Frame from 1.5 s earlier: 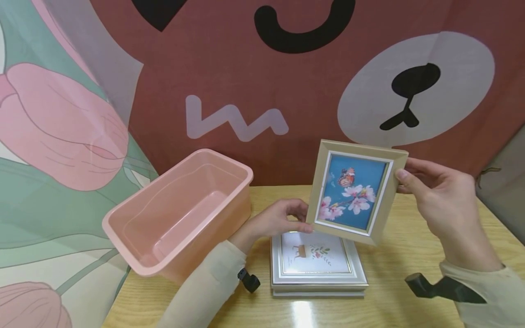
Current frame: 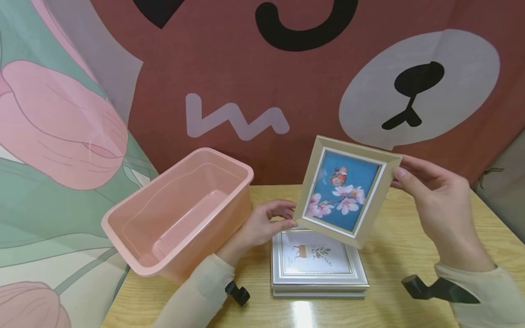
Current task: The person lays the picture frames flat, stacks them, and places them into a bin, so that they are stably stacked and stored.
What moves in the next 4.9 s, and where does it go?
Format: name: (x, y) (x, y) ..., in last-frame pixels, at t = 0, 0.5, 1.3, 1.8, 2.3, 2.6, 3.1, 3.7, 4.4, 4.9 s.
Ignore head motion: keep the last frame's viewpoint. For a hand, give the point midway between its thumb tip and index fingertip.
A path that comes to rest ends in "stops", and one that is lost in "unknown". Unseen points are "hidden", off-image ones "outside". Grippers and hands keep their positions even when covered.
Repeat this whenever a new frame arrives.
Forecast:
wooden picture frame with blue blossom picture: (345, 191) (341, 193) (336, 194) (333, 194) (330, 196) (329, 196) (326, 196) (325, 196) (324, 203) (324, 207)
left hand: (298, 216) (291, 217) (279, 211) (277, 207) (272, 203) (271, 201) (267, 197) (266, 197) (268, 199) (270, 200)
right hand: (400, 164) (398, 167) (397, 176) (397, 181) (395, 189) (393, 193) (390, 198) (389, 199) (385, 215) (385, 225)

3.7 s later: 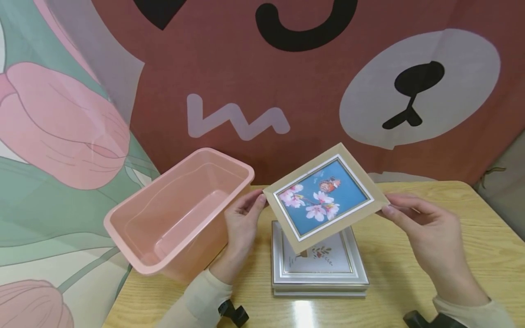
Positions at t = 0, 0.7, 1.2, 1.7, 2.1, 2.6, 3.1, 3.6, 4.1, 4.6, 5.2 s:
wooden picture frame with blue blossom picture: (324, 197) (323, 204) (322, 208) (321, 214) (319, 220) (317, 226) (318, 232) (317, 238) (317, 243) stops
left hand: (265, 194) (267, 197) (270, 198) (271, 201) (271, 204) (272, 207) (274, 211) (275, 215) (275, 221) (275, 222) (263, 240)
right hand: (388, 204) (384, 220) (382, 230) (380, 239) (376, 247) (372, 255) (372, 263) (371, 270) (370, 276) (368, 273) (371, 243)

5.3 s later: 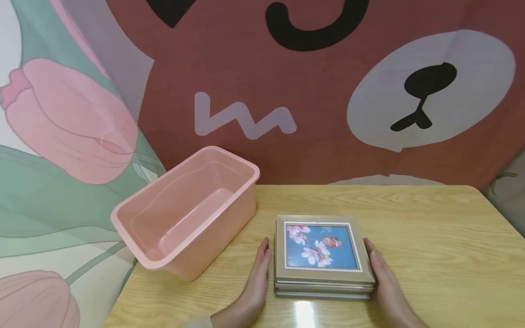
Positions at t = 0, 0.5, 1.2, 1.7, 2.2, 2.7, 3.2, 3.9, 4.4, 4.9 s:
wooden picture frame with blue blossom picture: (322, 247) (322, 247) (321, 247) (320, 245) (321, 240) (322, 240) (319, 236) (313, 228) (308, 217) (303, 204)
silver picture frame with deer picture: (323, 284) (323, 285) (323, 285) (321, 284) (323, 281) (324, 281) (321, 277) (316, 271) (311, 262) (309, 253)
white picture frame: (322, 294) (322, 295) (323, 294) (320, 294) (320, 290) (321, 289) (318, 284) (313, 278) (308, 271) (305, 262)
left hand: (269, 242) (276, 247) (276, 248) (274, 245) (274, 238) (277, 237) (275, 234) (269, 228) (260, 218) (250, 208)
right hand: (374, 245) (369, 248) (368, 248) (367, 247) (368, 244) (371, 237) (363, 236) (358, 228) (354, 215) (353, 198)

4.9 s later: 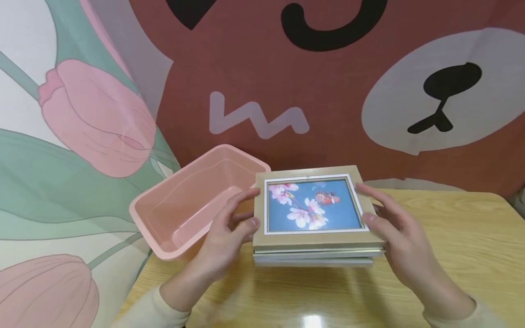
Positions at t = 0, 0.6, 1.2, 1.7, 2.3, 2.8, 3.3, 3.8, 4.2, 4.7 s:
wooden picture frame with blue blossom picture: (314, 205) (309, 192) (298, 178) (288, 164) (272, 152) (262, 143) (261, 141) (242, 142) (241, 142) (231, 149)
silver picture frame with deer picture: (318, 253) (314, 242) (306, 230) (298, 213) (284, 198) (276, 186) (275, 187) (257, 185) (257, 185) (247, 188)
white picture frame: (314, 262) (310, 253) (301, 241) (295, 228) (282, 216) (275, 205) (275, 205) (259, 202) (258, 202) (249, 204)
left hand: (261, 207) (252, 196) (240, 183) (228, 169) (214, 161) (205, 151) (204, 150) (188, 153) (187, 153) (181, 158)
right hand: (365, 201) (364, 181) (352, 163) (341, 144) (322, 128) (313, 115) (311, 113) (291, 114) (289, 114) (276, 119)

